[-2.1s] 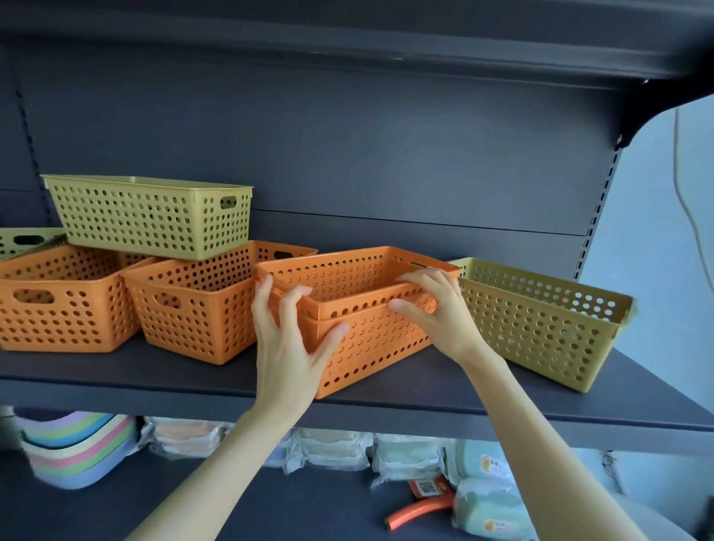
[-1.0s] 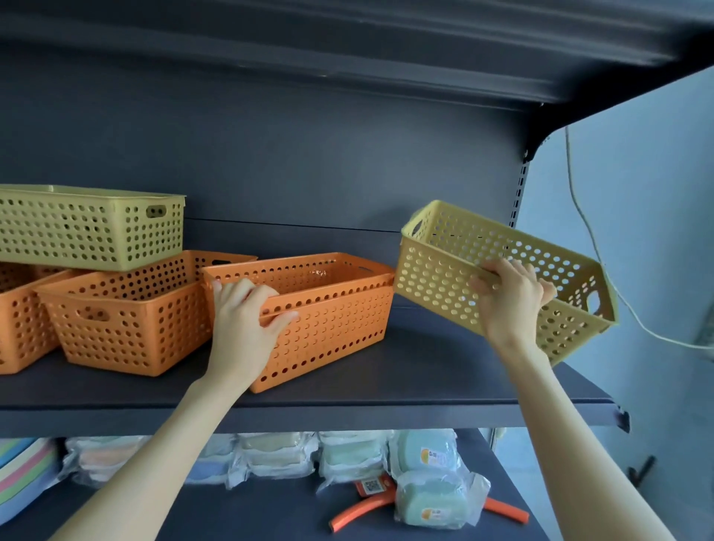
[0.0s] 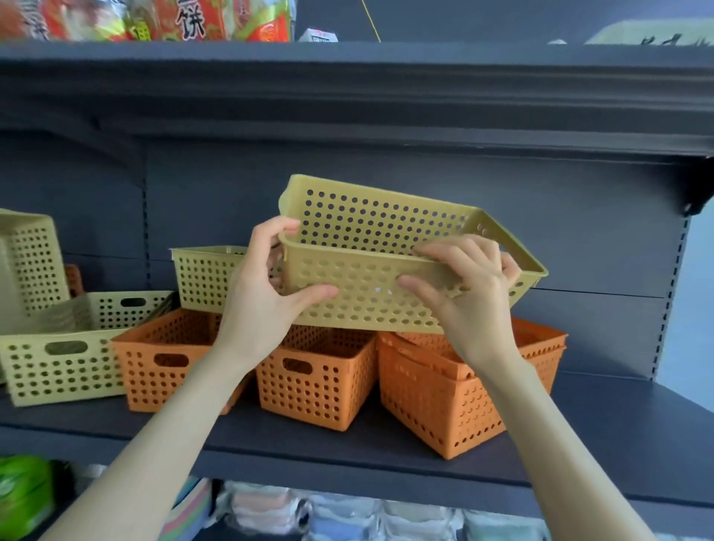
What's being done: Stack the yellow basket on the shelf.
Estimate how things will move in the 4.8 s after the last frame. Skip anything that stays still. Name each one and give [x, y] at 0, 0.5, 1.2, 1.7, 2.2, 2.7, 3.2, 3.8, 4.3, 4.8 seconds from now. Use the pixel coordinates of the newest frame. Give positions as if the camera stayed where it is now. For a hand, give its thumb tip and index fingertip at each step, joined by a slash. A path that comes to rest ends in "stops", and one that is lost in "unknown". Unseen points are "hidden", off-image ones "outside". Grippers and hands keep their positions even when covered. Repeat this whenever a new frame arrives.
yellow perforated basket: [402, 257] [218, 205] [224, 206] [223, 221] [217, 230] [140, 221] outside outside outside outside
yellow perforated basket: [212, 279] [212, 279] [212, 279] [212, 279] [236, 283] [176, 283] [54, 306] [12, 289] outside [3, 285]
yellow perforated basket: [28, 273] [28, 273] [28, 273] [28, 273] [28, 273] [28, 273] [28, 273] [28, 273] [28, 273] [35, 300]
left hand: [341, 290]/[303, 218] [164, 228]/[115, 165] [184, 210]/[178, 195] [190, 223]/[190, 211] [192, 249]/[171, 224] [107, 251]/[92, 217] outside outside outside outside
right hand: [398, 275]/[413, 249] [292, 258]/[359, 207] [271, 229]/[326, 181] [266, 241]/[310, 208] [264, 268]/[298, 228] [216, 273]/[255, 217] [98, 292]/[145, 236] [13, 285]/[63, 253] outside outside

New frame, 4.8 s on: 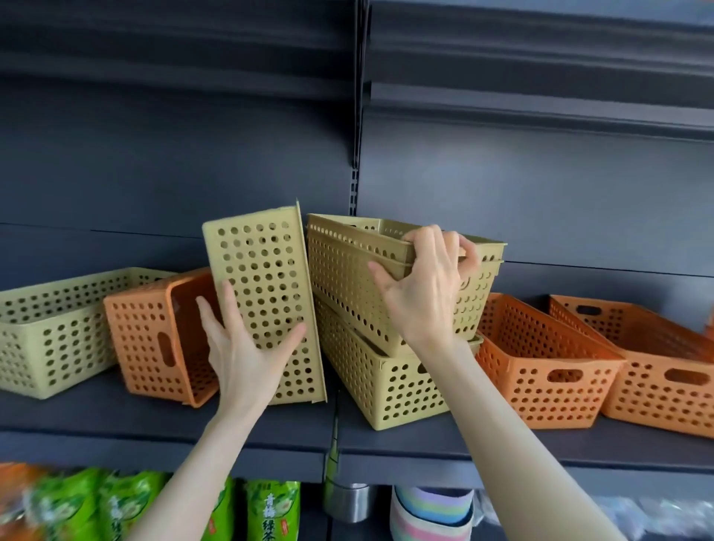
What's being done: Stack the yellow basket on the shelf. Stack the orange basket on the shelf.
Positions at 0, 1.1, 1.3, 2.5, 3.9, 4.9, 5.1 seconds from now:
yellow perforated basket: [396, 254] [397, 300] [400, 300] [400, 319] stops
yellow perforated basket: [385, 301] [393, 333] [396, 331] [389, 332] stops
yellow perforated basket: [266, 303] [245, 275] [222, 256] [391, 225] [389, 287] [374, 285] [374, 285]
left hand: [308, 324]/[223, 274] [308, 302]/[191, 263] [283, 290]/[155, 253] [349, 230]/[327, 206] [399, 301]/[381, 311] [464, 336]/[462, 329] [551, 366]/[534, 347]
right hand: [371, 262]/[405, 250] [360, 324]/[380, 326] [344, 323]/[362, 303] [496, 238]/[492, 205] [435, 290]/[429, 299] [543, 321]/[537, 311] [623, 347]/[611, 338]

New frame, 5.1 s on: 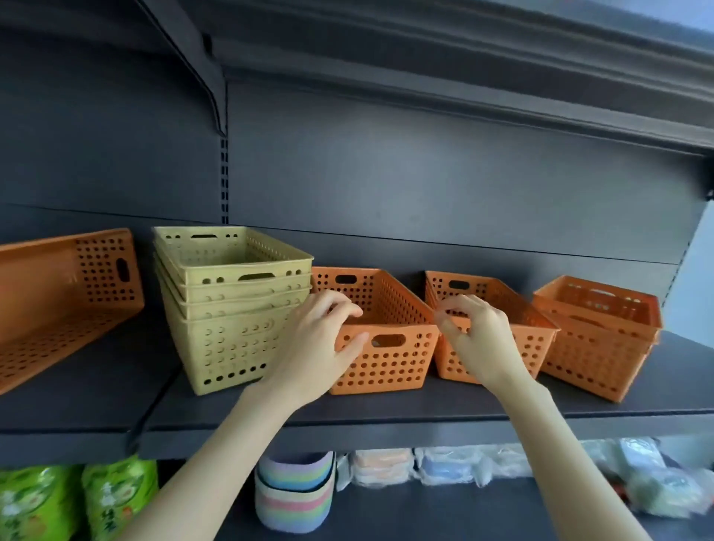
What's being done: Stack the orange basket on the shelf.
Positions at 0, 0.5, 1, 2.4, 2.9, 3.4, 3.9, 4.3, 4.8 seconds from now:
nested pair of orange baskets: [597, 335] [597, 335] [597, 335] [597, 335] [597, 335] [597, 335] [597, 335] [606, 334] [593, 305]
orange perforated basket: [491, 323] [494, 324] [518, 271] [429, 298] [438, 298] [448, 308] stops
orange perforated basket: [374, 331] [389, 327] [396, 333] [432, 359] stops
left hand: [367, 329]/[360, 313] [413, 350]/[402, 328] [425, 339]/[416, 326] [430, 320]/[380, 281] [421, 309]/[402, 284] [527, 332]/[515, 322] [671, 329]/[622, 300] [668, 337]/[621, 320] [655, 328]/[651, 320]
right hand: [439, 309]/[435, 302] [491, 333]/[492, 311] [524, 295]/[529, 279] [463, 314]/[468, 279] [487, 310]/[479, 288] [597, 318]/[594, 308] [675, 320]/[654, 310] [664, 333]/[651, 308] [655, 311]/[654, 287]

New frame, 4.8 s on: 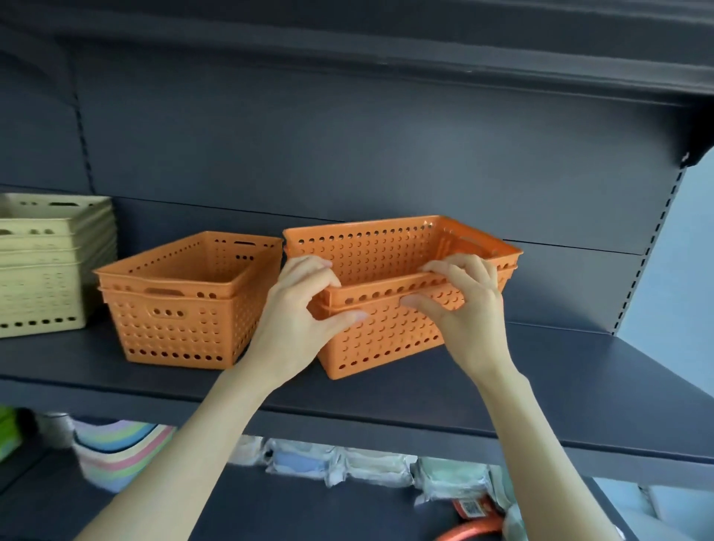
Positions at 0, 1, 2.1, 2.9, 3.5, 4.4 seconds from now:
nested pair of orange baskets: [396, 290] [194, 195] [171, 194] [211, 223] [194, 259] [200, 247]
left hand: [365, 316]/[338, 303] [130, 189]/[103, 171] [94, 196]/[59, 160] [130, 223]/[53, 152] [114, 249]/[81, 206] [77, 247]/[78, 220]
right hand: [402, 297]/[416, 267] [149, 181]/[230, 148] [119, 184]/[204, 138] [178, 188]/[234, 153] [159, 245]/[195, 211] [168, 251]/[192, 233]

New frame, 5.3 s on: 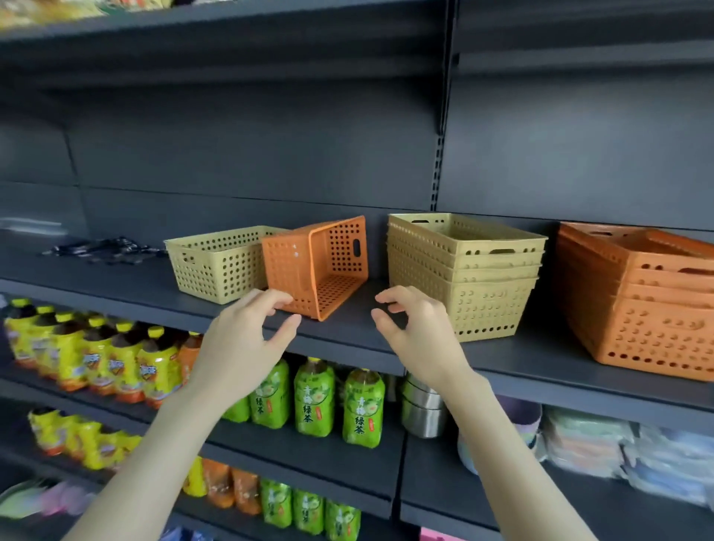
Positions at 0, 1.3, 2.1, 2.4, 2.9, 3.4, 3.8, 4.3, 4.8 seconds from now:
orange perforated basket: [317, 268] [311, 272] [328, 259] [334, 251] [506, 242] [693, 191] [703, 171] [659, 217] [643, 238]
left hand: [300, 315]/[294, 302] [238, 262]/[233, 208] [251, 280]/[239, 238] [216, 217]/[251, 206] [406, 218]/[442, 211] [696, 198]/[652, 151] outside/[683, 132] [675, 180]/[662, 195] [661, 232]/[649, 219]
right hand: [375, 308]/[374, 293] [243, 261]/[242, 249] [287, 268]/[311, 250] [302, 263]/[330, 261] [531, 296]/[615, 219] outside outside outside outside

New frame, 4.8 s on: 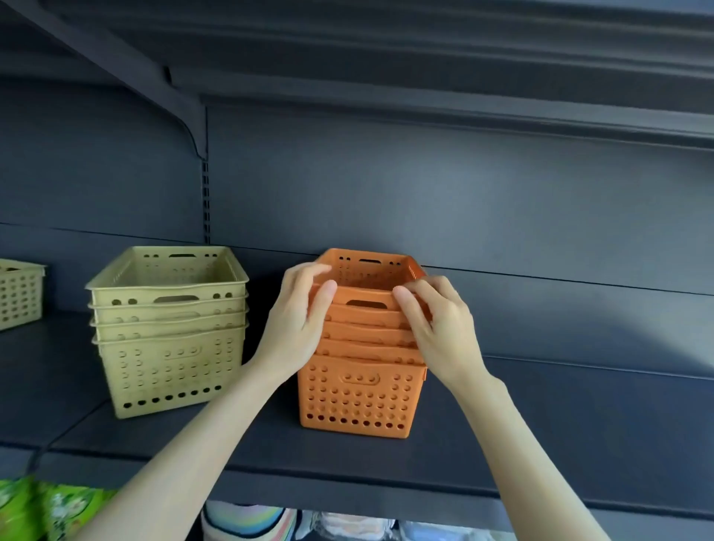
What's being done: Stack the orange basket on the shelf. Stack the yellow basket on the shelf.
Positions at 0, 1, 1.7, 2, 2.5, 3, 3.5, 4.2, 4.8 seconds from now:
yellow perforated basket: [168, 312] [168, 312] [168, 312] [168, 312] [168, 312] [168, 312] [168, 312] [168, 312] [190, 297]
yellow perforated basket: [170, 329] [170, 329] [170, 329] [170, 329] [170, 329] [170, 329] [170, 329] [170, 329] [192, 316]
yellow perforated basket: [173, 371] [173, 371] [173, 371] [173, 371] [173, 371] [173, 371] [173, 371] [173, 371] [126, 344]
yellow perforated basket: [168, 279] [168, 279] [168, 279] [168, 279] [168, 279] [168, 279] [168, 279] [168, 279] [191, 281]
yellow perforated basket: [19, 292] [19, 292] outside [14, 334] [54, 338] [126, 304] [205, 217] [292, 244] [291, 265]
left hand: [329, 281]/[333, 265] outside outside outside outside outside outside [95, 226]/[133, 212] [92, 215]/[132, 242]
right hand: [400, 288]/[393, 291] outside outside outside outside outside outside [104, 246]/[125, 178] [82, 247]/[114, 245]

